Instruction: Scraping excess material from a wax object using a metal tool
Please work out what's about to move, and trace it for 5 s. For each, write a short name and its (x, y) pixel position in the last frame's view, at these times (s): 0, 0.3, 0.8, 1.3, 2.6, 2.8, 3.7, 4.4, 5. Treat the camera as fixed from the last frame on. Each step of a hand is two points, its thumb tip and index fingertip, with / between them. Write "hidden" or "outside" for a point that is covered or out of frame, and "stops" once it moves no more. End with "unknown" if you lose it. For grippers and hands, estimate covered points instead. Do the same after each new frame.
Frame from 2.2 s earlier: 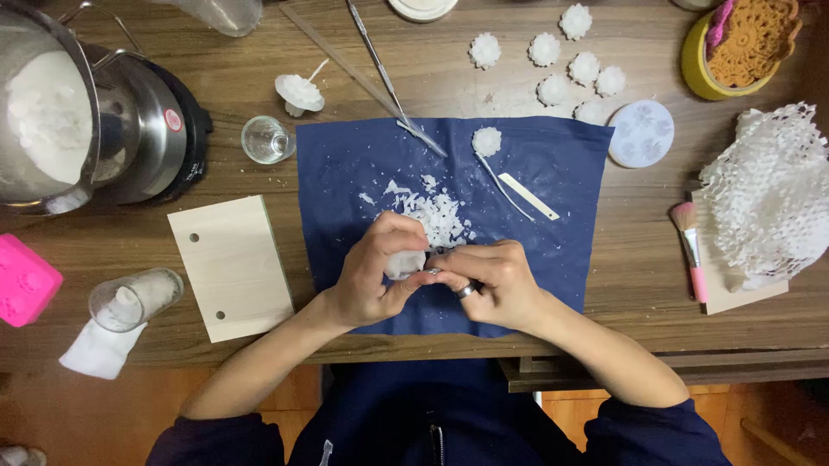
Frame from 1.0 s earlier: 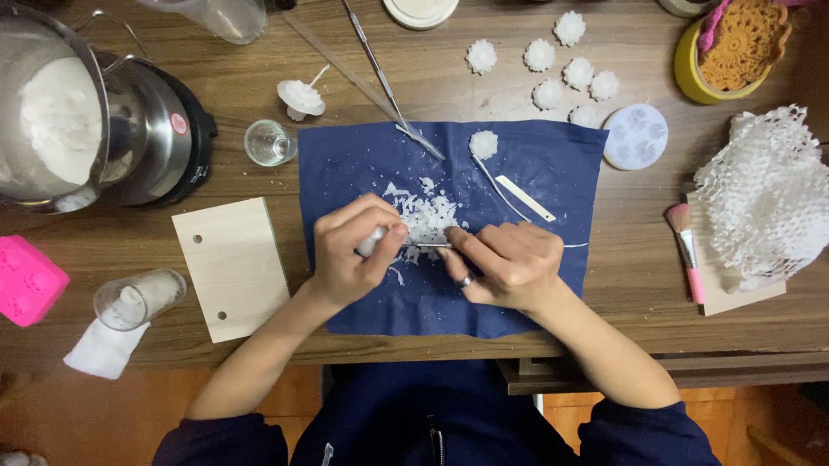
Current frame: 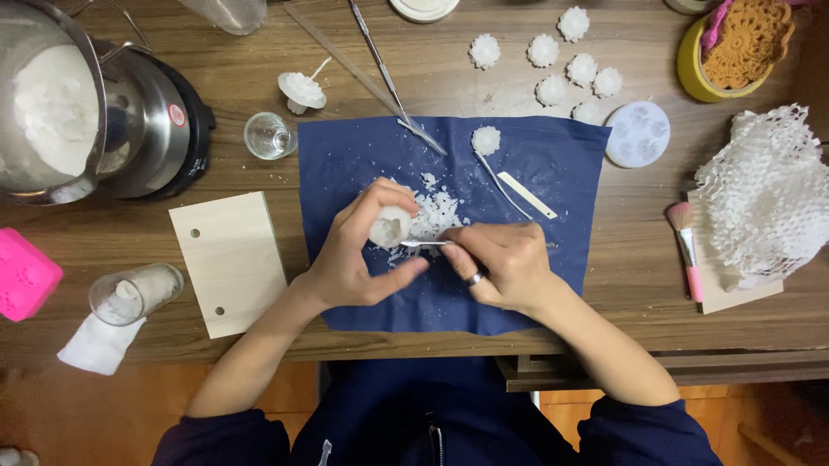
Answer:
white hollowed wax piece: (390, 227) (387, 236) (384, 260) (383, 265) (407, 246) (418, 240) (386, 222) stops
thin metal scraping tool: (479, 243) (471, 248) (471, 260) (478, 257) (483, 254) (484, 252) (484, 240) (480, 240) (476, 255)
left hand: (429, 258)/(417, 211) (433, 251)/(409, 224) (437, 265)/(413, 255) (430, 256)/(402, 261) (433, 255)/(413, 233) (436, 249)/(439, 229) (409, 243)/(397, 195) (408, 230)/(405, 191) (411, 222)/(403, 196)
right hand: (447, 247)/(442, 245) (443, 252)/(432, 253) (441, 265)/(438, 271) (436, 261)/(437, 268) (437, 261)/(435, 241) (452, 250)/(447, 240) (449, 244)/(441, 236) (447, 240)/(444, 234) (442, 254)/(443, 257)

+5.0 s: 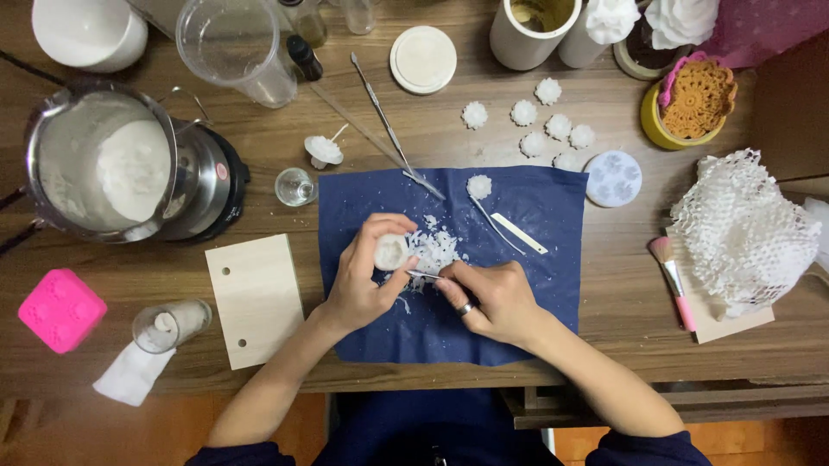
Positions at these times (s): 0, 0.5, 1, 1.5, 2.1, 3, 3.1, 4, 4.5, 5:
white hollowed wax piece: (391, 251) (395, 263) (395, 273) (392, 282) (389, 287) (384, 283) (382, 276) (394, 259) (390, 258) (387, 273)
thin metal scraping tool: (471, 285) (472, 283) (466, 287) (469, 288) (464, 286) (465, 275) (476, 267) (481, 288) (467, 282) (463, 283)
left hand: (413, 256)/(406, 234) (433, 291)/(413, 253) (436, 286)/(414, 263) (436, 290)/(409, 284) (429, 283)/(403, 286) (421, 268)/(409, 265) (422, 268)/(406, 248) (427, 256)/(408, 240) (436, 272)/(403, 240) (436, 279)/(402, 262)
right hand: (442, 284)/(443, 288) (439, 281)/(440, 289) (435, 289)/(444, 310) (432, 294)/(433, 309) (432, 292)/(431, 307) (435, 277)/(431, 282) (444, 268)/(443, 270) (443, 291)/(450, 308) (441, 279)/(446, 298) (437, 284)/(434, 291)

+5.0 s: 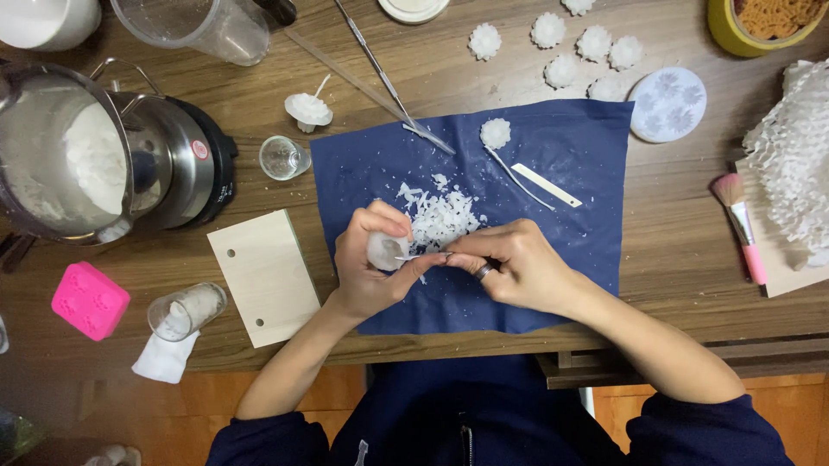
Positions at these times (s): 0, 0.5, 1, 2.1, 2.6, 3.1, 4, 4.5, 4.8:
white hollowed wax piece: (387, 250) (386, 252) (388, 247) (367, 233) (398, 231) (390, 251) (390, 263) stops
thin metal scraping tool: (475, 254) (475, 251) (480, 245) (507, 236) (489, 247) (485, 249) (482, 249) (483, 248) (491, 247)
left hand: (444, 251)/(403, 236) (441, 247)/(406, 241) (436, 237)/(409, 237) (400, 212)/(394, 221) (432, 239)/(411, 204) (447, 255)/(413, 233) (443, 247)/(416, 255) (438, 239)/(415, 248) (438, 242)/(414, 241)
right hand: (446, 257)/(443, 264) (447, 254)/(443, 256) (453, 248)/(444, 244) (475, 242)/(477, 235) (460, 250)/(459, 256) (455, 254)/(458, 259) (448, 255)/(448, 256) (449, 250)/(448, 247) (464, 252)/(453, 240)

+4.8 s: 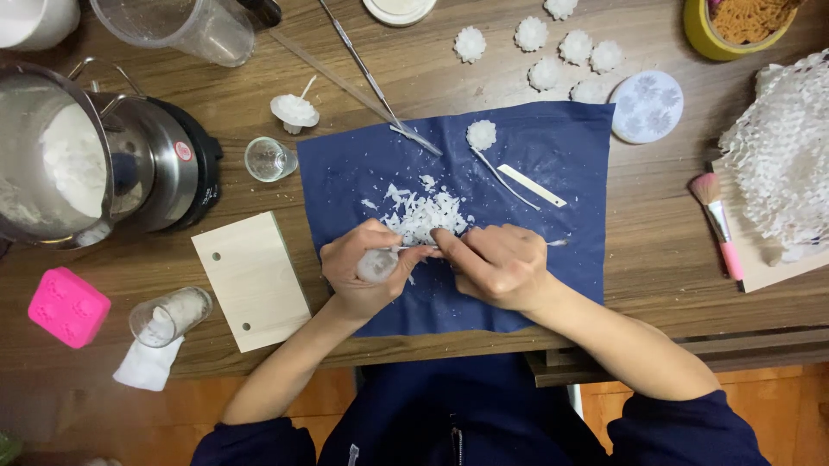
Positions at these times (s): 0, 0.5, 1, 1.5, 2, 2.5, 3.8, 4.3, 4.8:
white hollowed wax piece: (377, 264) (375, 253) (364, 242) (393, 234) (379, 241) (381, 260) (374, 256) stops
thin metal scraping tool: (479, 246) (491, 238) (507, 230) (497, 230) (469, 250) (466, 256) (468, 245) (473, 244) (482, 231)
left hand: (427, 242)/(402, 241) (423, 232)/(412, 227) (402, 218)/(402, 230) (431, 238)/(417, 212) (432, 252)/(398, 222) (432, 259)/(407, 247) (423, 236)/(396, 246) (423, 230)/(397, 239) (425, 251)/(414, 229)
right hand: (452, 251)/(441, 240) (469, 241)/(449, 220) (472, 243)/(465, 224) (463, 236)/(465, 227) (445, 251)/(444, 262) (441, 257)/(438, 267) (447, 245)/(433, 242) (462, 254)/(438, 232) (460, 238)/(448, 227)

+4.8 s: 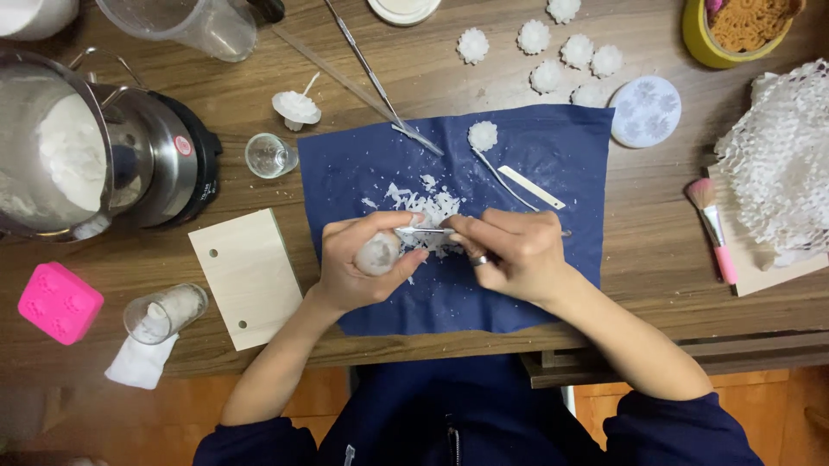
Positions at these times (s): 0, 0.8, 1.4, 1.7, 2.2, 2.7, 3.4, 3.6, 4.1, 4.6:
white hollowed wax piece: (377, 252) (396, 222) (381, 234) (382, 240) (385, 260) (370, 241) (383, 247) (377, 235) (384, 249) (385, 236)
thin metal scraping tool: (483, 232) (496, 220) (468, 251) (471, 253) (472, 256) (501, 233) (508, 237) (509, 233) (512, 233) (504, 229)
left hand: (425, 250)/(415, 228) (432, 230)/(410, 201) (440, 256)/(397, 221) (437, 260)/(400, 232) (438, 259)/(409, 255) (423, 242)/(408, 225) (423, 235)/(421, 250) (413, 221)/(412, 230) (427, 240)/(430, 240) (416, 241)/(399, 222)
right hand: (461, 238)/(449, 227) (467, 220)/(467, 223) (438, 261)/(440, 261) (438, 259)/(433, 256) (445, 261)/(438, 260) (473, 245)/(455, 226) (465, 250)/(454, 233) (470, 246)/(466, 229) (471, 255)/(476, 244) (480, 249)/(471, 235)

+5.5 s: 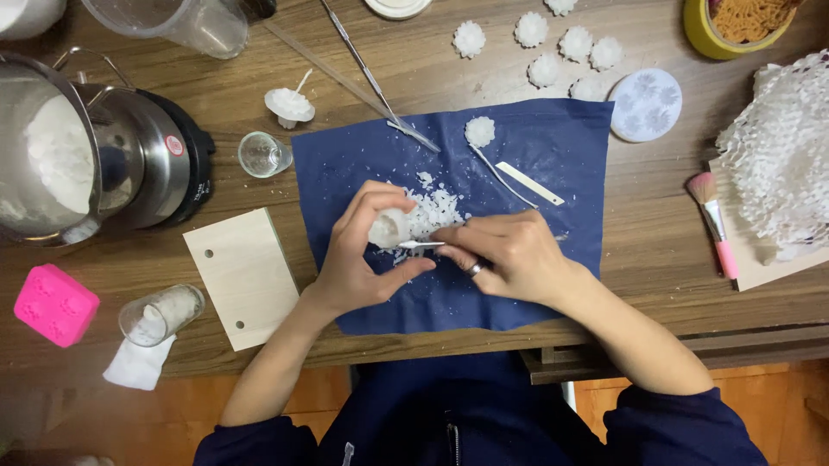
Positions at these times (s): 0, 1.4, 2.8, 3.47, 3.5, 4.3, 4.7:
white hollowed wax piece: (389, 228) (384, 265) (370, 239) (379, 227) (381, 226) (392, 245) (384, 238)
thin metal scraping tool: (482, 242) (469, 259) (501, 228) (472, 240) (470, 244) (466, 260) (470, 256)
left hand: (433, 259)/(411, 207) (433, 266)/(409, 256) (407, 222)/(401, 221) (434, 254)/(397, 204) (437, 258)/(399, 204) (436, 257)/(409, 225) (434, 245)/(400, 219)
right hand: (443, 249)/(435, 244) (438, 266)/(435, 271) (468, 235)/(463, 228) (444, 247)/(435, 241) (442, 251)/(432, 245) (434, 260)/(424, 271) (441, 255)/(428, 249)

